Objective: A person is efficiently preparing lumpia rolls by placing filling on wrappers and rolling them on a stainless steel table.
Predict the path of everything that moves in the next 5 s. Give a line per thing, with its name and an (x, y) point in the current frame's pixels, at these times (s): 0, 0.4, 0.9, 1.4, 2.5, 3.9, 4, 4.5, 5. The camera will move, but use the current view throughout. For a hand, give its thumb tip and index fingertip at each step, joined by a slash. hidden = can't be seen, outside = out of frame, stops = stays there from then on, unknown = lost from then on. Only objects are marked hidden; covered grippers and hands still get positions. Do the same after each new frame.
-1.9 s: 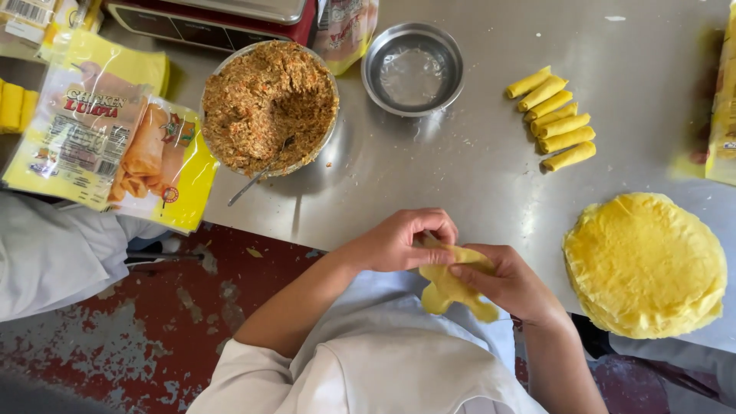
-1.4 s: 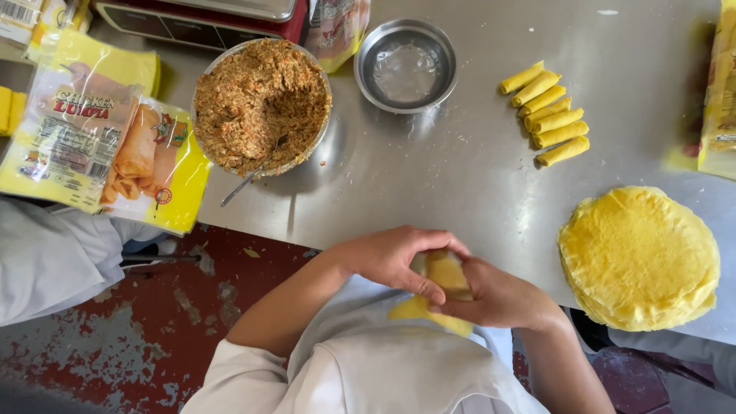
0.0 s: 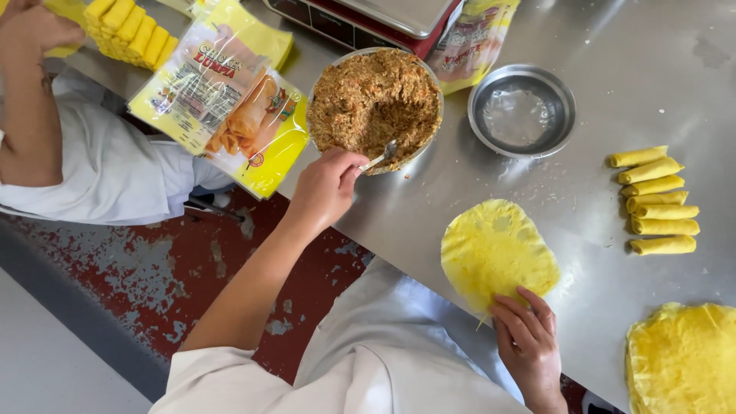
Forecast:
yellow lumpia wrapper: (498, 255) (500, 255) (500, 255) (500, 255) (500, 255) (543, 257) (537, 254) (527, 261) (530, 263)
metal fork: (370, 163) (406, 191) (384, 180) (376, 148) (361, 158) (367, 164) stops
left hand: (352, 171)/(364, 165) (380, 207)/(391, 199) (375, 195)/(391, 184) (357, 164)/(365, 153) (351, 167)/(361, 163) (500, 262)/(530, 257) (500, 266)/(522, 255) (535, 244)/(543, 221) (520, 261)/(547, 236)
right hand: (497, 314)/(494, 310) (498, 311)/(497, 305) (502, 311)/(503, 308) (502, 310)/(502, 306) (530, 312)/(508, 305) (532, 296)/(539, 282) (543, 303)/(548, 297) (519, 295)/(528, 273) (507, 300)/(528, 281)

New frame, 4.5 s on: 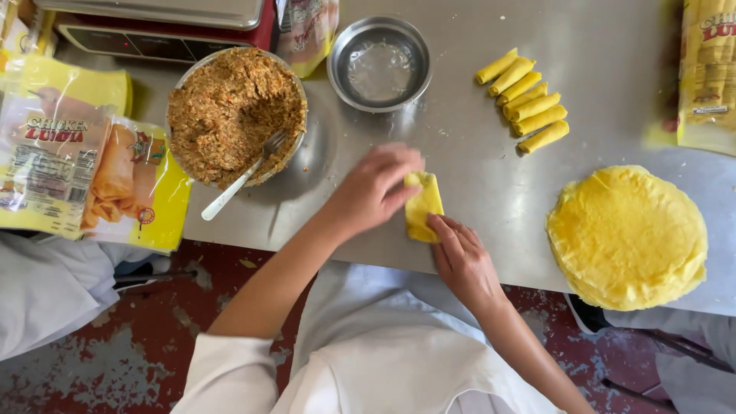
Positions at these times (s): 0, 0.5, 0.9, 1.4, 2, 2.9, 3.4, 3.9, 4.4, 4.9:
yellow lumpia wrapper: (423, 207) (430, 207) (430, 214) (425, 200) (423, 192) (428, 180) (541, 128) stops
yellow lumpia wrapper: hidden hidden hidden hidden hidden hidden hidden (613, 234) (408, 238) (377, 226)
left hand: (421, 189)/(419, 165) (422, 209)/(436, 175) (434, 206)/(445, 175) (421, 224)/(419, 221) (408, 209)/(413, 200) (419, 193)/(416, 163) (413, 186)/(413, 169) (416, 187)/(418, 174) (389, 183)/(394, 167) (436, 246)/(432, 233)
right hand: (433, 240)/(430, 217) (427, 248)/(435, 223) (433, 251)/(448, 212) (450, 223)/(445, 217) (446, 209)/(436, 202) (439, 192)/(433, 158) (581, 119)/(619, 93) (670, 235)/(675, 239) (501, 232)/(482, 213) (445, 249)/(458, 223)

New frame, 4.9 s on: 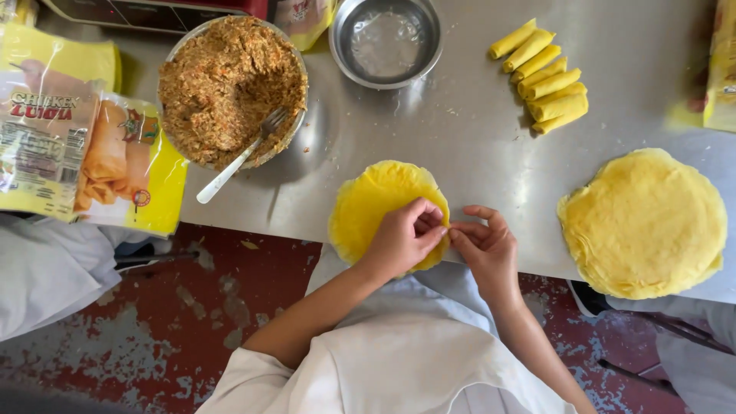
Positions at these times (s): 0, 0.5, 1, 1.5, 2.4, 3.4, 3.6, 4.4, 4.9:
metal fork: (243, 158) (243, 158) (243, 158) (243, 158) (243, 158) (220, 113) (201, 94) (376, 213) (245, 149)
yellow lumpia wrapper: (382, 209) (408, 222) (405, 221) (422, 236) (426, 220) (421, 195) (421, 195) (421, 195) (421, 177)
left hand: (444, 231)/(441, 218) (412, 227)/(423, 203) (443, 234)/(427, 215) (426, 228)/(426, 224) (435, 247)/(428, 249) (203, 156)/(210, 136) (173, 130)/(191, 131) (342, 220)/(353, 214) (237, 169)/(248, 157)
right hand: (454, 234)/(468, 208) (471, 230)/(467, 213) (440, 239)/(440, 218) (462, 223)/(455, 225) (493, 279)/(570, 210) (441, 246)/(436, 238) (439, 246)/(436, 237) (448, 243)/(447, 235) (462, 184)/(461, 176)

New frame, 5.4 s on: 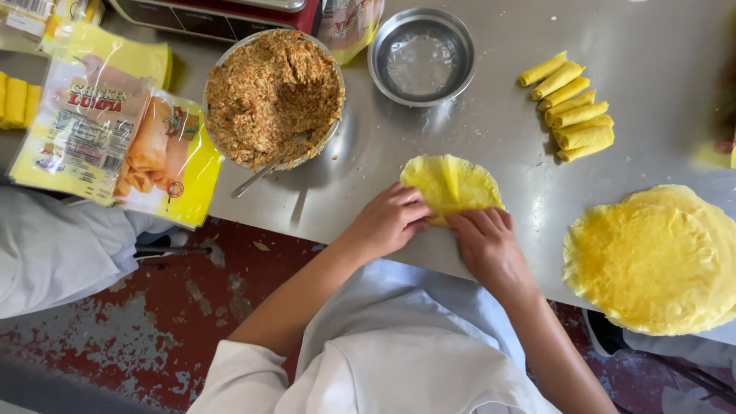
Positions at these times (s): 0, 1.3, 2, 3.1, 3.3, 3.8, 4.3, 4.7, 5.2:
yellow lumpia wrapper: (451, 191) (457, 211) (455, 220) (454, 204) (460, 206) (455, 198) (453, 197) (542, 152) (597, 116)
left hand: (426, 224)/(428, 216) (446, 220)/(456, 198) (440, 222)/(458, 185) (445, 232)/(461, 213) (441, 215)/(450, 213) (431, 208)/(441, 198) (441, 211)/(449, 182) (448, 220)/(462, 214) (446, 212)/(453, 208)
right hand: (454, 227)/(450, 218) (466, 242)/(457, 229) (456, 263)/(452, 245) (472, 228)/(466, 217) (472, 216)/(464, 214) (472, 208)/(461, 197) (461, 209)/(458, 175) (571, 145)/(577, 114) (703, 204)/(718, 197)

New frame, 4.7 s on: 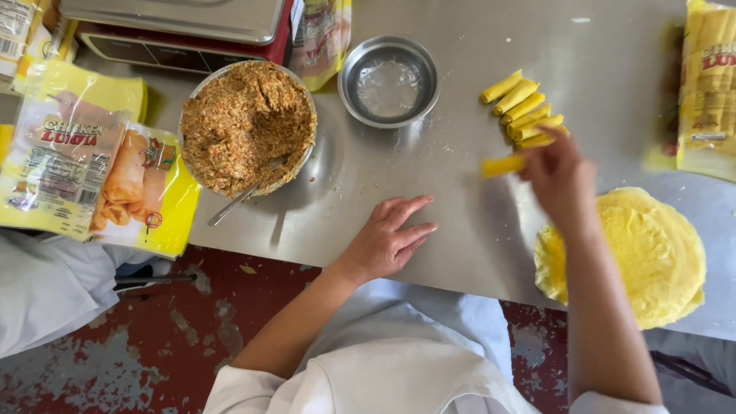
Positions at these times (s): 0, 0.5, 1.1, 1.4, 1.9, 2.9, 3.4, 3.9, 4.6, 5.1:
yellow lumpia wrapper: (506, 166) (549, 131) stops
yellow lumpia wrapper: (613, 260) (613, 260) (613, 260) (599, 263) (450, 235) (431, 233) (432, 233) (440, 241) (442, 246) (430, 291)
thin bunch of yellow wrappers: (613, 260) (613, 260) (613, 260) (599, 263) (450, 235) (430, 234) (435, 238) (445, 251) (555, 272) (623, 268)
left hand: (423, 235)/(436, 228) (421, 227)/(427, 223) (418, 230)/(424, 229) (420, 229)/(424, 228) (397, 210)/(406, 201) (459, 251)/(464, 242) (450, 239)/(452, 228) (443, 249)/(452, 241) (404, 210)/(400, 216) (451, 262)/(447, 258)
right hand: (531, 158)/(534, 129) (655, 205)/(668, 198) (587, 236)/(612, 226) (628, 283)/(649, 285) (520, 245)/(526, 231) (484, 269)/(492, 250) (494, 263)/(493, 245) (480, 270)/(487, 237) (615, 251)/(609, 259) (467, 273)/(477, 241)

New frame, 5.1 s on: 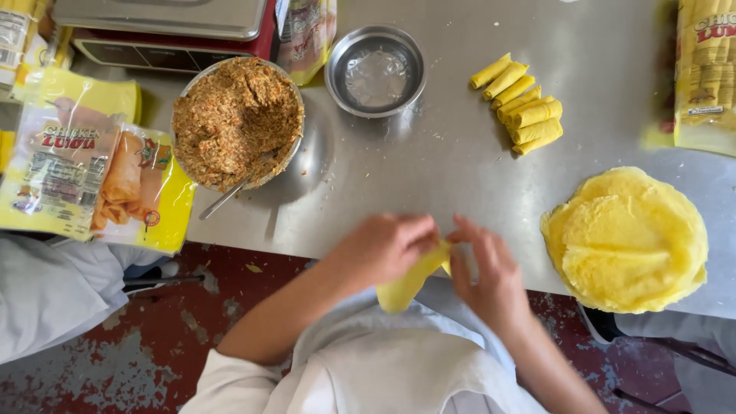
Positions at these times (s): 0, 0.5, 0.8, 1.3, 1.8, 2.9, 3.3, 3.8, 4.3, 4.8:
metal fork: (235, 189) (235, 189) (238, 168) (234, 142) (306, 187) (238, 186) stops
yellow lumpia wrapper: (414, 274) (421, 206) (415, 208) (415, 208) (415, 208) (420, 188) (423, 187) stops
left hand: (433, 244)/(429, 240) (301, 199)/(300, 197) (225, 194)/(233, 180) (225, 171)/(226, 163) (270, 205)/(284, 197) (351, 179)/(364, 172) (386, 217)/(393, 206) (372, 211)/(380, 199) (374, 206)/(385, 196) (409, 213)/(420, 207)
right hand: (451, 255)/(458, 221) (450, 251)/(436, 244) (436, 255)/(428, 249) (433, 257)/(428, 249) (433, 253)/(429, 245) (411, 208)/(413, 202) (411, 227)/(412, 213) (442, 216)/(429, 206) (442, 220)/(431, 204) (438, 219)/(434, 204)

